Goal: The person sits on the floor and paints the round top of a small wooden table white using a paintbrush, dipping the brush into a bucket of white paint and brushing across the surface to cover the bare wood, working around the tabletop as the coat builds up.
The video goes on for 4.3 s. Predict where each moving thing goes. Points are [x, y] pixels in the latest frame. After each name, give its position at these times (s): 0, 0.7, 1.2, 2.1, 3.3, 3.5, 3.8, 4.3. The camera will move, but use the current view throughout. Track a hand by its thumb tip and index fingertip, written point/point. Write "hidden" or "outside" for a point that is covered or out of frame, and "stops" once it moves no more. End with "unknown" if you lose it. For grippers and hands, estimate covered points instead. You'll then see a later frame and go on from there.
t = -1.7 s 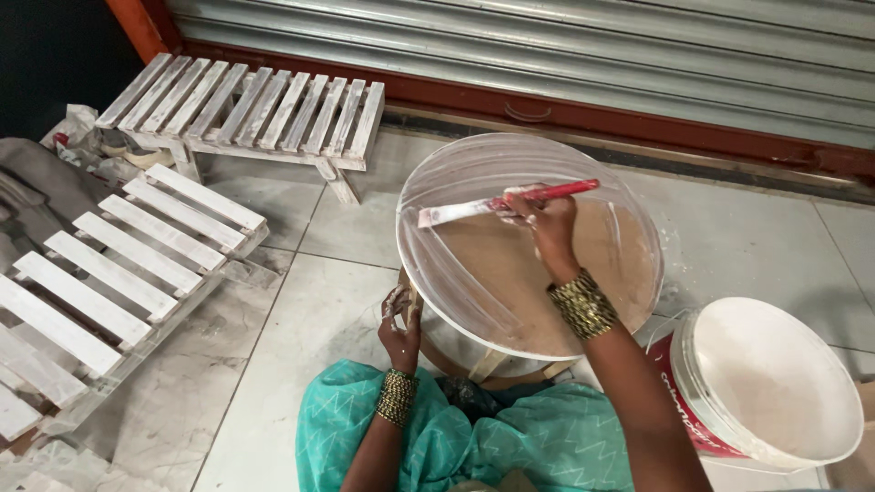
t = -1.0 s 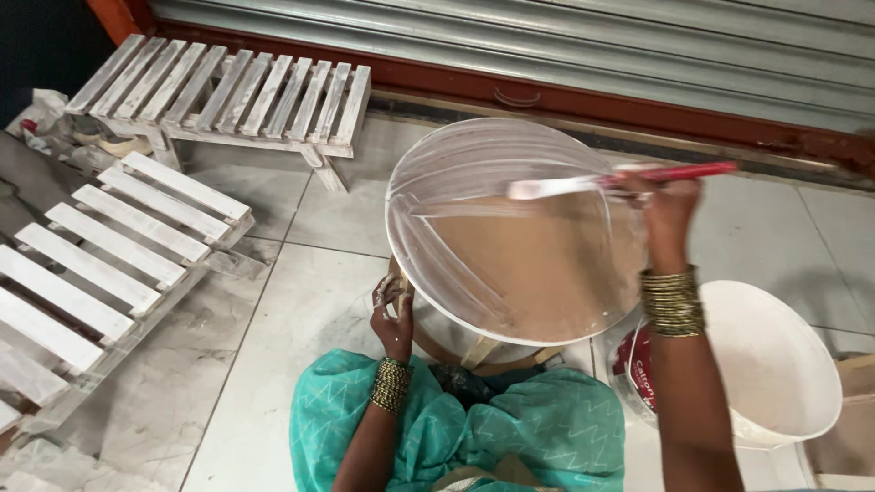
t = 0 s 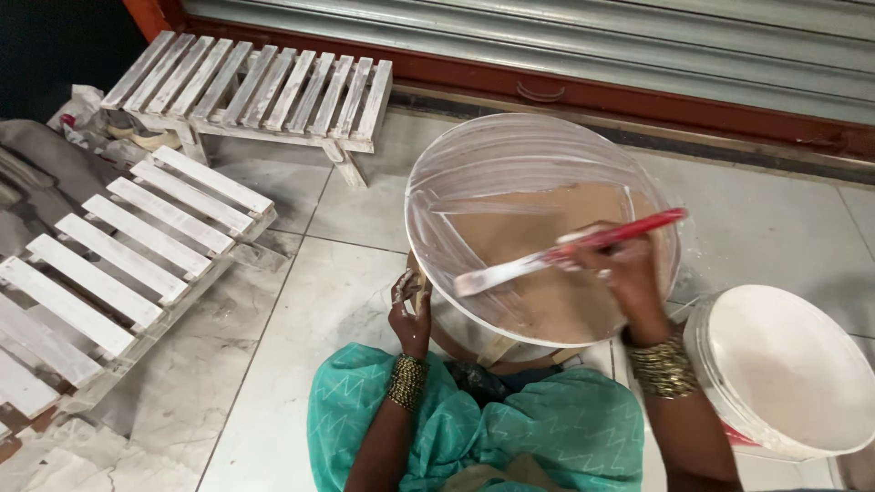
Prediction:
red-handled paintbrush: [566, 251] [487, 194] [694, 200] [655, 173] [526, 205] [501, 204] [508, 205] [637, 197]
right hand: [570, 248]/[571, 239] [487, 190]/[492, 184] [694, 188]/[702, 192] [646, 167]/[659, 166] [555, 202]/[546, 203] [522, 200]/[517, 194] [537, 200]/[527, 178] [649, 185]/[662, 181]

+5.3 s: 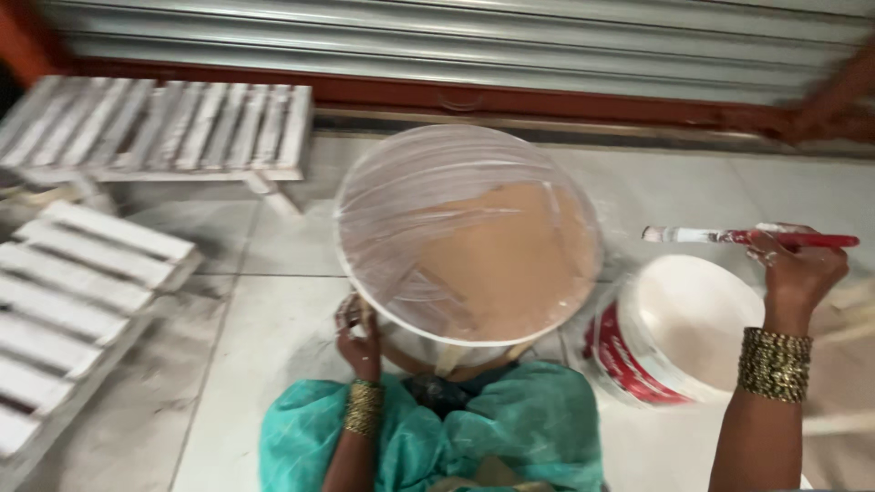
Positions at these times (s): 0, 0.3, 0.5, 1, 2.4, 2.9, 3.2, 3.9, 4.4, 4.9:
red-handled paintbrush: [745, 236] [758, 307] [693, 318] [656, 311] [770, 367] [546, 221] [477, 206] [618, 185] [469, 192] [623, 174]
left hand: [370, 310]/[351, 297] [362, 322]/[348, 307] [356, 321]/[342, 310] [351, 319]/[340, 309] [367, 314]/[354, 301] stops
right hand: [758, 231]/[766, 235] [775, 309]/[771, 304] [691, 317]/[692, 316] [655, 310]/[651, 307] [826, 407]/[817, 397] [594, 230]/[579, 220] [510, 199]/[509, 196] [637, 179]/[645, 178] [490, 180]/[494, 180] [629, 166]/[640, 163]

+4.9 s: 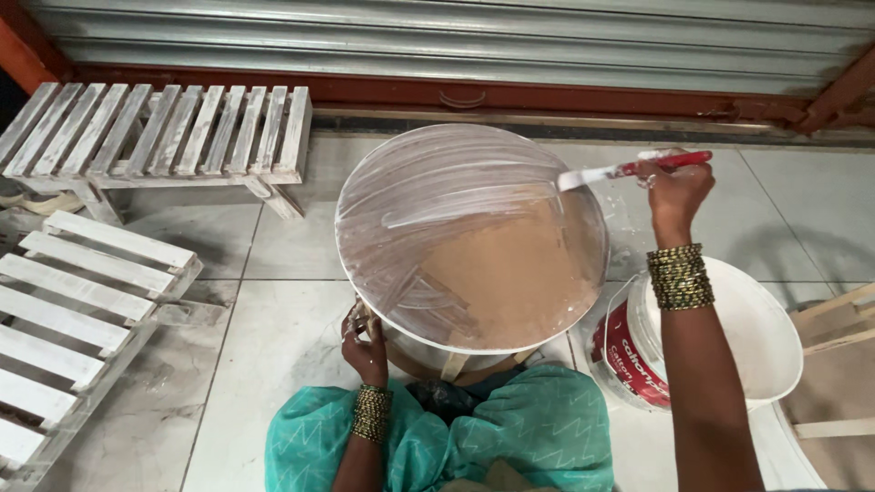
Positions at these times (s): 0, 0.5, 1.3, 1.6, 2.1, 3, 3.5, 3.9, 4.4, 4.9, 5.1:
red-handled paintbrush: [630, 169] [454, 193] [567, 173] [666, 186] [520, 192] [561, 188] [663, 199] [578, 188] [539, 184] [669, 185] [626, 184]
right hand: [636, 161]/[648, 157] [474, 178]/[476, 174] [591, 163]/[596, 159] [681, 173]/[690, 172] [541, 181]/[546, 176] [585, 200]/[588, 189] [689, 190]/[685, 189] [622, 180]/[619, 184] [574, 167]/[569, 175] [699, 177]/[699, 173] [648, 178]/[652, 172]

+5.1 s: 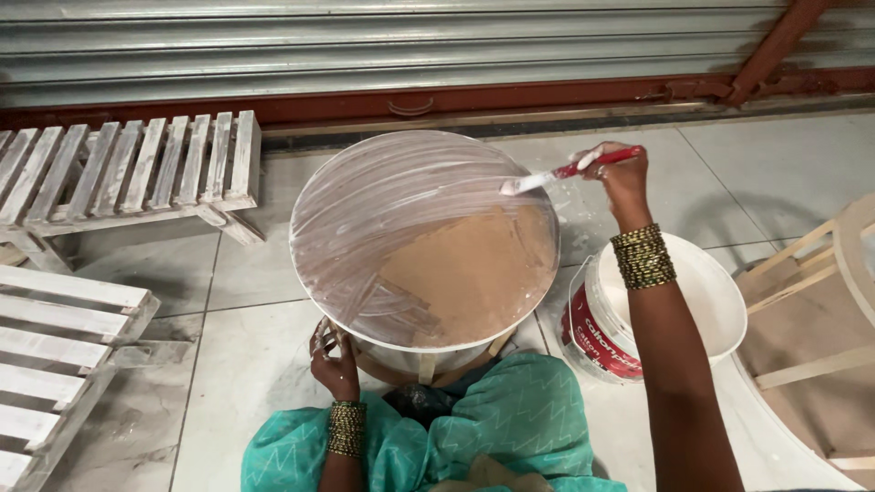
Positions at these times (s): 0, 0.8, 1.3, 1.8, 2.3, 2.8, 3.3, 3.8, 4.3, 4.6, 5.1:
red-handled paintbrush: [567, 171] [679, 264] [629, 278] [726, 306] [734, 377] [732, 374] [736, 372] [727, 321] [446, 229] [408, 222] [582, 194]
left hand: [345, 334]/[325, 320] [336, 341]/[318, 327] [326, 343]/[308, 335] [329, 341]/[314, 331] [333, 338]/[316, 328] [335, 341]/[316, 327] [336, 337]/[318, 324] [342, 330]/[324, 319] stops
right hand: [587, 163]/[589, 156] [682, 264]/[684, 262] [635, 273]/[628, 270] [764, 312]/[763, 306] [763, 401]/[765, 400] [743, 387]/[758, 385] [740, 381]/[750, 379] [748, 337]/[738, 333] [477, 225]/[455, 221] [429, 213]/[416, 213] [588, 181]/[586, 185]

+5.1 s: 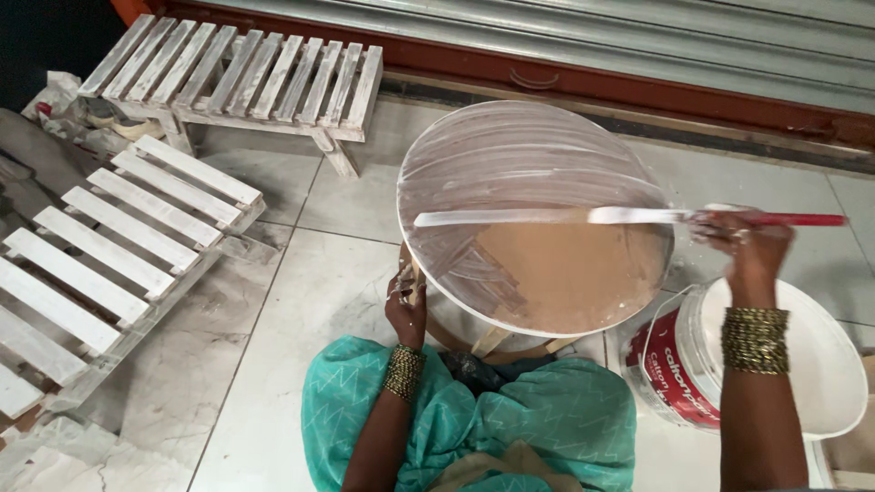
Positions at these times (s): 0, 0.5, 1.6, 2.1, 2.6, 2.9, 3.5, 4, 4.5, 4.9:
red-handled paintbrush: [711, 217] [513, 188] [527, 186] [675, 202] [581, 189] [525, 183] [699, 188] [561, 169] [765, 206] [570, 182]
right hand: [724, 206]/[720, 209] [527, 179]/[519, 179] [538, 177]/[535, 176] [686, 189]/[685, 193] [591, 186]/[590, 183] [529, 176]/[532, 175] [701, 184]/[708, 181] [566, 164]/[571, 161] [763, 198]/[773, 195] [575, 185]/[579, 178]

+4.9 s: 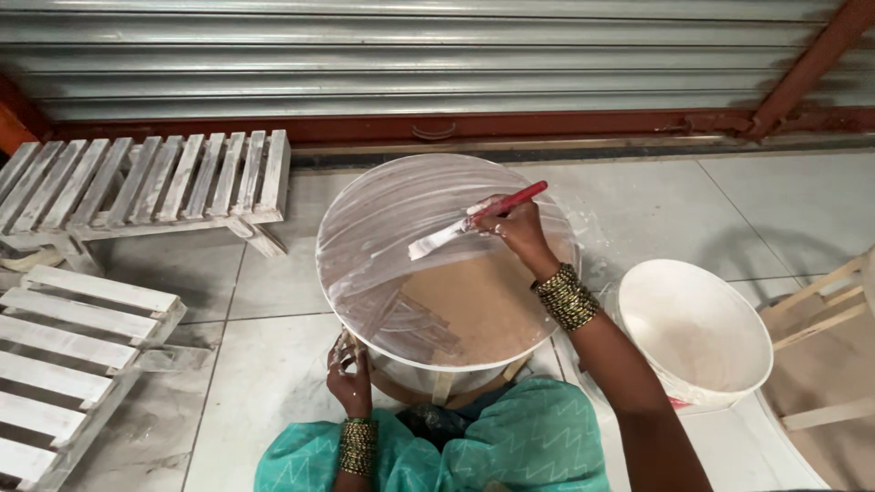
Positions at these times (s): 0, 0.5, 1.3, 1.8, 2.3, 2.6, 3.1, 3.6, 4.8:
red-handled paintbrush: [477, 219] [648, 207] [460, 216] [620, 201] [434, 216] [545, 193] [630, 205] [647, 251] [625, 269]
right hand: [481, 220]/[483, 213] [647, 205]/[652, 201] [464, 212]/[467, 207] [616, 195]/[620, 191] [437, 215]/[438, 209] [551, 185]/[553, 182] [622, 203]/[629, 197] [639, 244]/[647, 238] [615, 265]/[628, 271]

